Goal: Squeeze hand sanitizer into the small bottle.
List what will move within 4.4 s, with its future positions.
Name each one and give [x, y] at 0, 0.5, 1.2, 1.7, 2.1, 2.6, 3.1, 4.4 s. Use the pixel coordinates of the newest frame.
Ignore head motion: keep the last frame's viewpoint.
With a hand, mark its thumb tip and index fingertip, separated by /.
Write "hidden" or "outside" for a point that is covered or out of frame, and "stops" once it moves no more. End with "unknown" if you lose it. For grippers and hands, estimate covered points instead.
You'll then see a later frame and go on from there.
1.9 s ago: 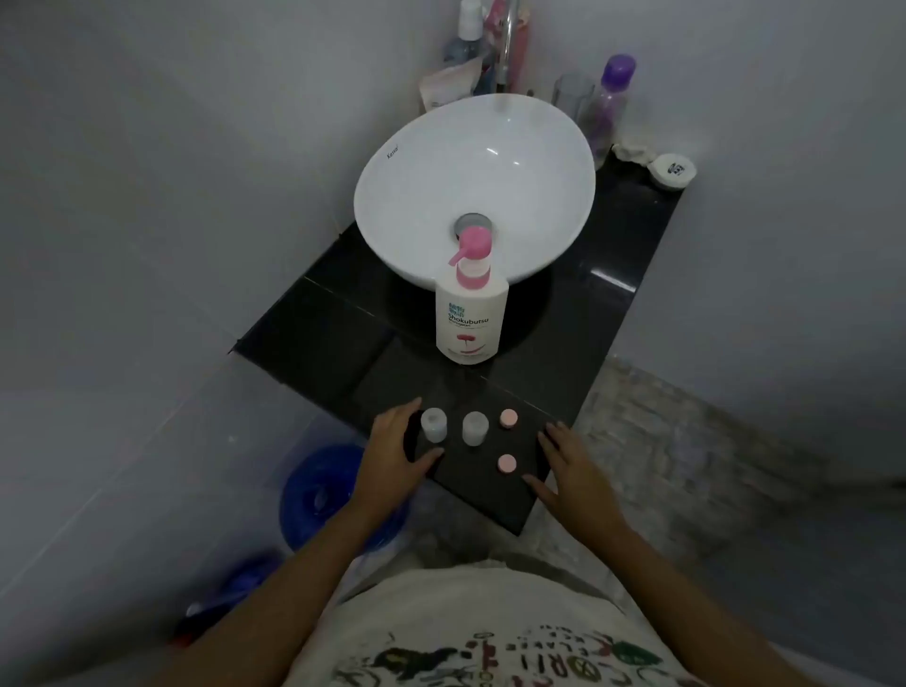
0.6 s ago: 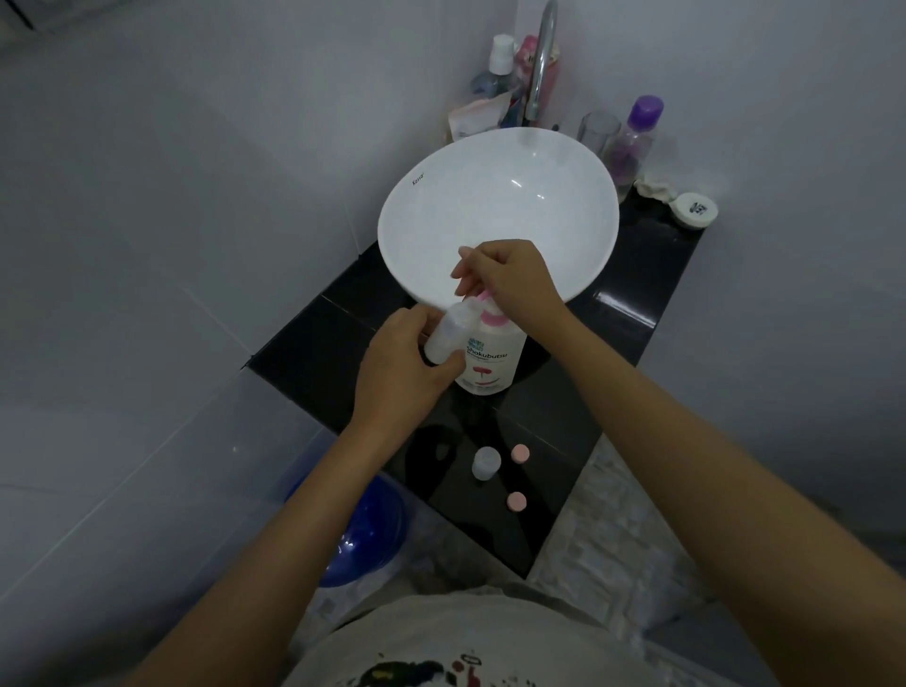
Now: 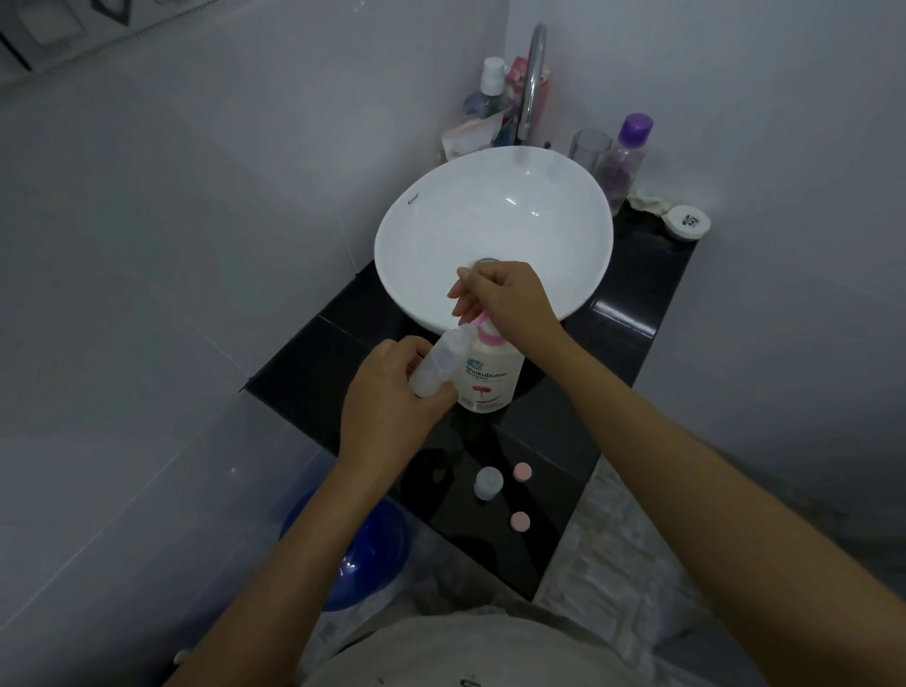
left hand: [456, 380]/[441, 357] [458, 373]/[447, 351] [452, 374]/[446, 336] [453, 369]/[446, 330] [451, 380]/[445, 339] stops

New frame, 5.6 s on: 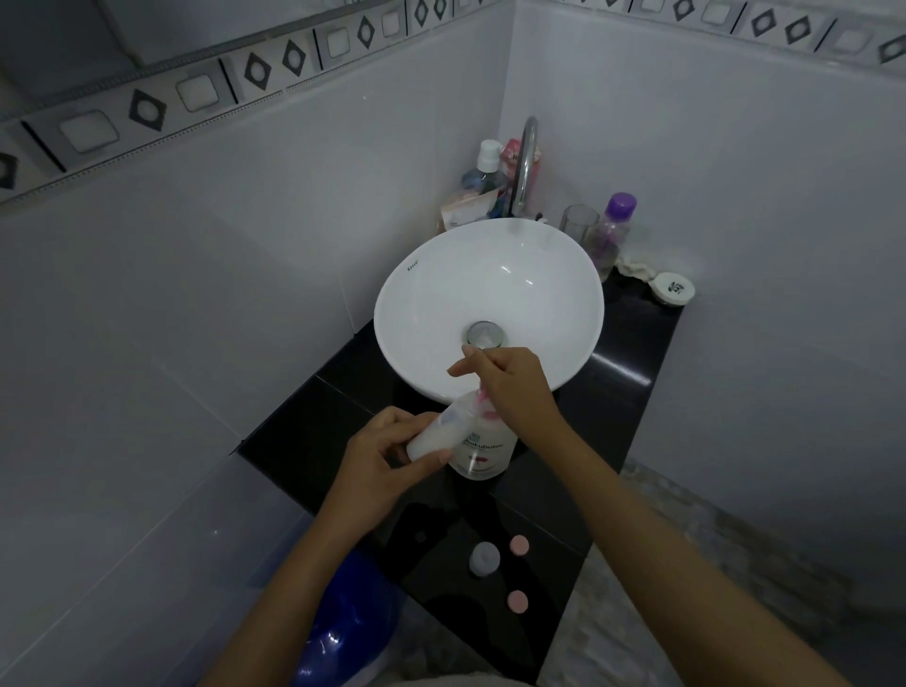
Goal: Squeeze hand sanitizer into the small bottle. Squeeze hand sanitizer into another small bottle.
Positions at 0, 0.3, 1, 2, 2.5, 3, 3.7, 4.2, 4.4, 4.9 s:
small translucent plastic bottle: [443, 431] [441, 432] [443, 434] [452, 436] [446, 441] [435, 537] [432, 550] stops
small translucent plastic bottle: [484, 558] [484, 558] [484, 558] [484, 558] [484, 558] [484, 558] [484, 558] [485, 559] [487, 515] [441, 434]
left hand: [449, 456]/[449, 413] [447, 457]/[447, 416] [448, 458]/[450, 418] [459, 458]/[456, 417] [457, 462]/[451, 420] [440, 557]/[439, 525] [459, 576]/[445, 494] [491, 561]/[494, 540] [484, 525]/[483, 494] [457, 447]/[454, 411]

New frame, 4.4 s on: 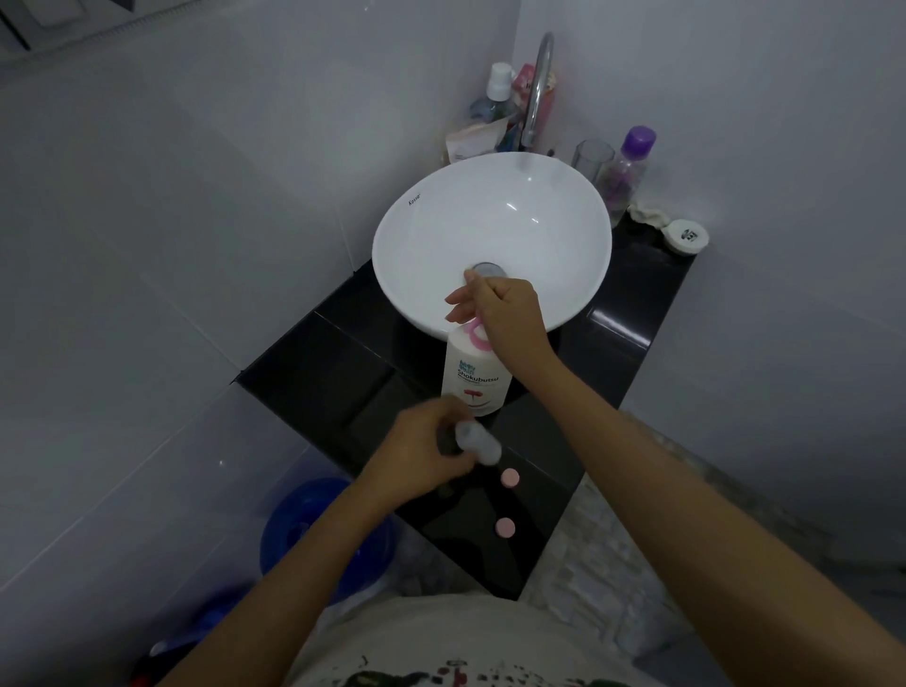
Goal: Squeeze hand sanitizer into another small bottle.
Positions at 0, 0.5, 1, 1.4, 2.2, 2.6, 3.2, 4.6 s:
small translucent plastic bottle: [478, 442] [435, 359] [431, 352] [433, 353] [430, 353] [427, 343] [431, 342] [435, 354]
left hand: [475, 452]/[475, 423] [450, 373]/[449, 338] [452, 359]/[450, 321] [453, 355]/[448, 321] [448, 345]/[454, 325] [445, 338]/[455, 315] [444, 335]/[456, 313] [445, 350]/[456, 331]

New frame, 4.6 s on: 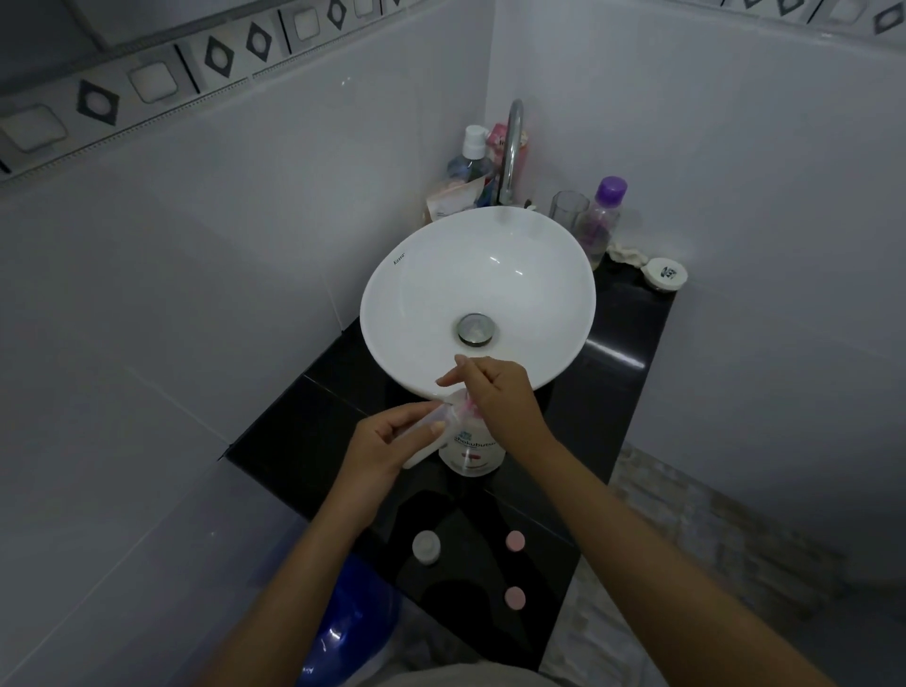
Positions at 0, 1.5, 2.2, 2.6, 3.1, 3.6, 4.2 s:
small translucent plastic bottle: [430, 432] [425, 428] [432, 434] [422, 441] [423, 443] [420, 451] [435, 501]
left hand: [440, 425]/[449, 402] [434, 420]/[443, 400] [439, 429]/[447, 398] [429, 437]/[438, 404] [432, 438]/[440, 408] [429, 448]/[430, 418] [441, 497]/[444, 465]
right hand: [460, 357]/[444, 384] [464, 342]/[442, 368] [460, 345]/[442, 356] [463, 342]/[442, 361] [461, 341]/[441, 360] [463, 337]/[464, 327] [551, 417]/[537, 413]

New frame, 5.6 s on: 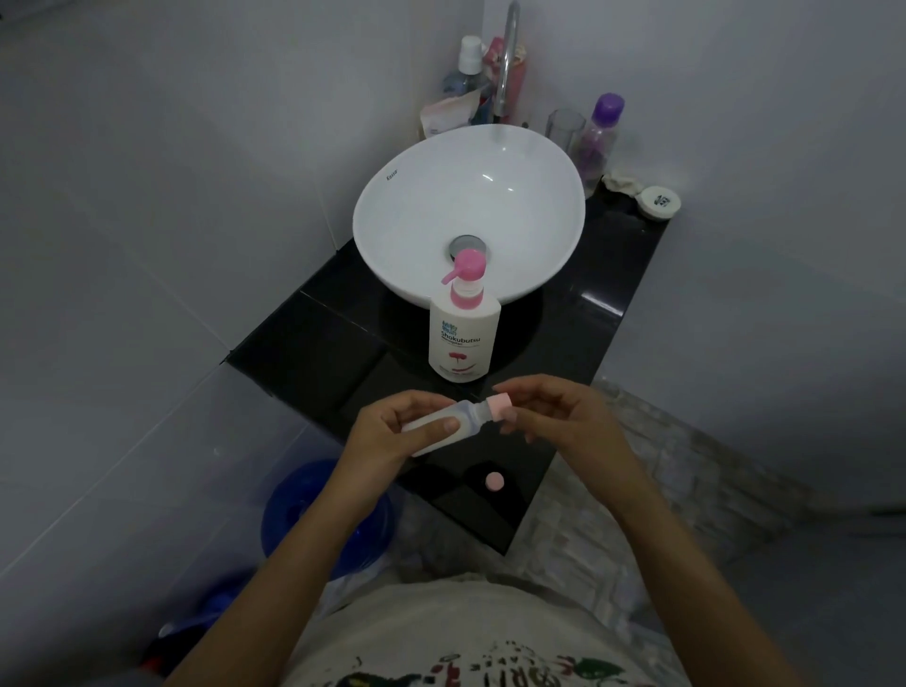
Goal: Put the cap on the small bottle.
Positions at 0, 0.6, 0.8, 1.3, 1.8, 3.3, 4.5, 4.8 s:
small translucent plastic bottle: [415, 435] [415, 435] [415, 435] [415, 435] [415, 435] [415, 435] [413, 431] [409, 414]
small translucent plastic bottle: [443, 425] [453, 421] [453, 421] [459, 422] [456, 420] [473, 433] [461, 449] [461, 449]
small pink bottle cap: [500, 407] [501, 407] [504, 411] [509, 413] [506, 409] [497, 414] [466, 437] [466, 437]
left hand: [455, 425]/[459, 404] [467, 417]/[473, 398] [469, 418]/[474, 399] [473, 416]/[481, 400] [472, 414]/[478, 399] [417, 401]/[423, 384] [413, 446]/[417, 415] [412, 429]/[408, 393]
right hand: [506, 413]/[495, 391] [508, 404]/[502, 392] [506, 394]/[507, 415] [511, 394]/[511, 405] [509, 409]/[506, 400] [495, 411]/[490, 390] [487, 471]/[495, 452] [486, 482]/[497, 474]

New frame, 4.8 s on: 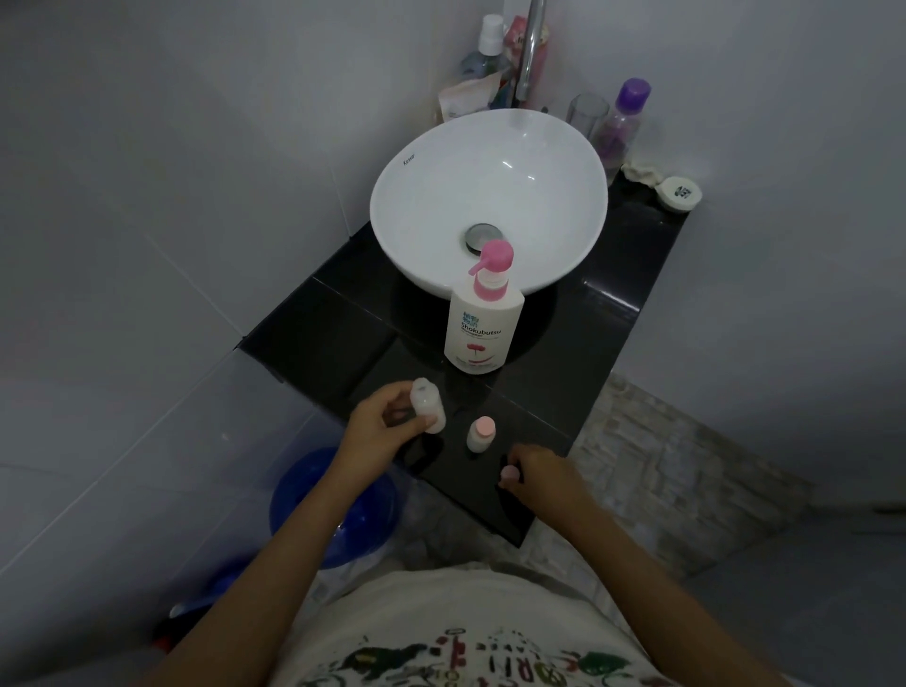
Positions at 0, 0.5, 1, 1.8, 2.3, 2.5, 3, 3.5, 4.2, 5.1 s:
small translucent plastic bottle: [428, 407] [460, 399] [484, 408] [501, 407] [505, 417] [500, 414] [496, 412] [496, 414] [458, 413] [446, 426]
small pink bottle cap: [510, 473] [537, 382] [538, 380] [564, 398] [566, 410] [561, 405] [555, 404] [549, 397] [475, 394] [446, 414]
left hand: [431, 422]/[427, 385] [464, 402]/[460, 372] [489, 411]/[496, 378] [509, 405]/[521, 383] [511, 411]/[528, 392] [505, 412]/[523, 389] [502, 407]/[519, 385] [502, 417]/[515, 384] [473, 431]/[467, 398] [427, 376]/[423, 335]
right hand: [502, 476]/[513, 468] [538, 380]/[531, 366] [542, 386]/[528, 350] [562, 393]/[554, 379] [570, 385]/[555, 405] [559, 410]/[551, 391] [557, 396]/[547, 391] [548, 392]/[537, 395] [520, 401]/[522, 376] [521, 364]/[534, 335]

